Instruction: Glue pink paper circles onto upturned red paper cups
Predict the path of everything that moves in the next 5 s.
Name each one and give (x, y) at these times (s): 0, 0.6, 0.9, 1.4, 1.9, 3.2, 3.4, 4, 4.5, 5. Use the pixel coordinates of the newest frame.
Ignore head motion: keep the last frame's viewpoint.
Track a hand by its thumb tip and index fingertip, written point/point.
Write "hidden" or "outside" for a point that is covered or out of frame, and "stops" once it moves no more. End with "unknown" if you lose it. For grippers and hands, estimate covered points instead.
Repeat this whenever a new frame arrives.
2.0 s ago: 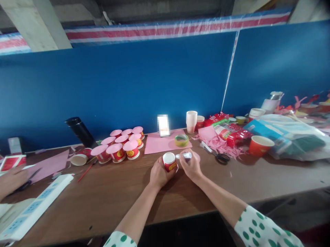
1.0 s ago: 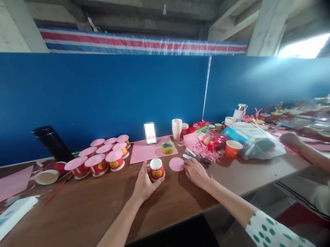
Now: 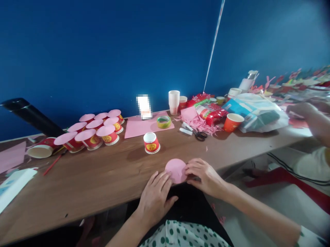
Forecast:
pink paper circle: (176, 171) (175, 170) (175, 171) (174, 169) (172, 171) (171, 185) (170, 185) (170, 186) (170, 193) (168, 184)
left hand: (175, 196)/(175, 180) (175, 196)/(176, 181) (175, 196)/(176, 182) (175, 196)/(177, 181) (166, 185)/(165, 172) (167, 178)/(166, 171) (168, 178)/(169, 174) (167, 178)/(171, 181) (169, 178)/(171, 183) (162, 173)/(167, 179)
right hand: (189, 180)/(185, 176) (188, 177)/(184, 176) (189, 176)/(184, 176) (186, 178)/(180, 178) (187, 169)/(181, 170) (175, 176)/(176, 168) (175, 176)/(175, 167) (175, 177)/(175, 168) (171, 177)/(174, 172) (173, 183)/(172, 170)

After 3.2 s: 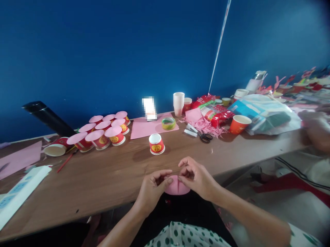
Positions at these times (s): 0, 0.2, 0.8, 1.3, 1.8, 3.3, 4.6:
pink paper circle: (177, 185) (177, 185) (177, 186) (176, 193) (175, 184) (177, 186) (174, 178)
left hand: (172, 179)/(171, 171) (173, 179)/(174, 175) (172, 178)/(176, 182) (174, 179)/(176, 184) (167, 173)/(172, 179) (172, 179)/(174, 182) (167, 182)/(167, 182)
right hand: (180, 177)/(181, 169) (180, 177)/(180, 168) (180, 178)/(180, 169) (176, 178)/(179, 173) (178, 184)/(177, 171) (182, 191)/(176, 168) (183, 177)/(177, 166)

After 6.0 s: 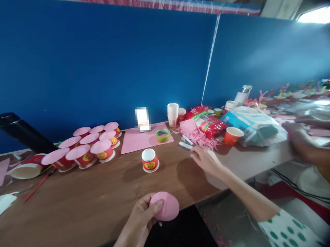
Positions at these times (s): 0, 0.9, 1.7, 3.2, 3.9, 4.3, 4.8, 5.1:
pink paper circle: (164, 206) (162, 196) (155, 209) (157, 227) stops
black-handled scissors: (192, 143) (206, 157) (201, 157) (179, 218) stops
left hand: (162, 199)/(164, 199) (159, 187)/(161, 189) (152, 199)/(155, 201) (157, 220)/(161, 213) (158, 222)/(160, 220) (159, 222)/(161, 219) (159, 222)/(160, 221) (158, 221)/(159, 222)
right hand: (193, 154)/(192, 154) (213, 158)/(208, 156) (200, 162)/(197, 155) (191, 238)/(180, 222) (194, 232)/(181, 226) (195, 234)/(184, 227) (195, 231)/(183, 225) (197, 228)/(184, 225)

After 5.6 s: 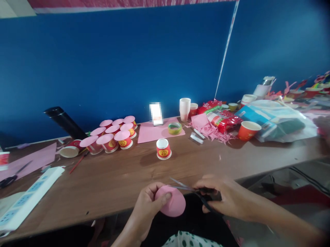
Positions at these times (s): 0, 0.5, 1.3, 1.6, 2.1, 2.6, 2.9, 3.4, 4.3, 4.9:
black-handled scissors: (195, 191) (192, 195) (193, 197) (193, 197) (192, 197) (194, 196) (193, 198) stops
left hand: (172, 193)/(170, 193) (176, 197)/(175, 193) (177, 199)/(176, 195) (177, 198)/(176, 194) (177, 200)/(176, 196) (177, 199)/(176, 194) (178, 199)/(177, 195) (178, 200)/(177, 196) (177, 199)/(175, 200) (177, 199)/(176, 200)
right hand: (207, 207)/(196, 194) (206, 207)/(198, 204) (205, 210)/(196, 204) (205, 209)/(195, 205) (207, 210)/(196, 206) (207, 214)/(196, 204) (207, 217)/(195, 205) (207, 218)/(196, 207) (209, 217)/(195, 209) (207, 215)/(196, 209)

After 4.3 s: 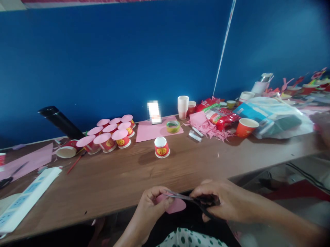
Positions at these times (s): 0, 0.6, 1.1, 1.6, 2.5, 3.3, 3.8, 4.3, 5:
pink paper circle: (172, 203) (172, 203) (171, 204) (171, 203) (158, 191) (155, 151) (157, 134) (158, 140) (161, 142)
black-handled scissors: (192, 199) (192, 198) (191, 197) (193, 194) hidden (203, 147) stops
left hand: (175, 197)/(174, 198) (175, 197)/(175, 198) (175, 195)/(173, 196) (175, 194)/(173, 197) (155, 183)/(153, 186) (150, 148)/(151, 145) (154, 127)/(153, 129) (158, 133)/(157, 135) (159, 136)/(160, 137)
right hand: (207, 215)/(194, 207) (206, 212)/(195, 206) (205, 212)/(195, 206) (205, 201)/(194, 198) unknown

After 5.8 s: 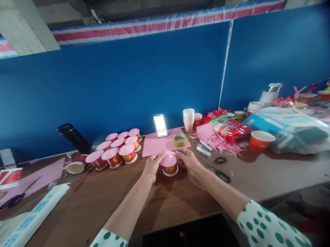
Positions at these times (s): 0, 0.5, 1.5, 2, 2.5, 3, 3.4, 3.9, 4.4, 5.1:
red paper cup with gold emblem: (170, 169) (169, 170) (169, 170) (168, 171) stops
left hand: (165, 153)/(166, 155) (161, 159)/(163, 156) (165, 160)/(164, 157) (165, 160)/(164, 156) (164, 160)/(163, 157) (163, 151)/(163, 152) (165, 153)/(164, 153) (163, 151)/(164, 153) (166, 151)/(165, 153) (162, 152)/(163, 153)
right hand: (175, 151)/(177, 152) (170, 154)/(171, 148) (170, 156)/(176, 145) (169, 160)/(173, 146) (167, 172)/(171, 150) stops

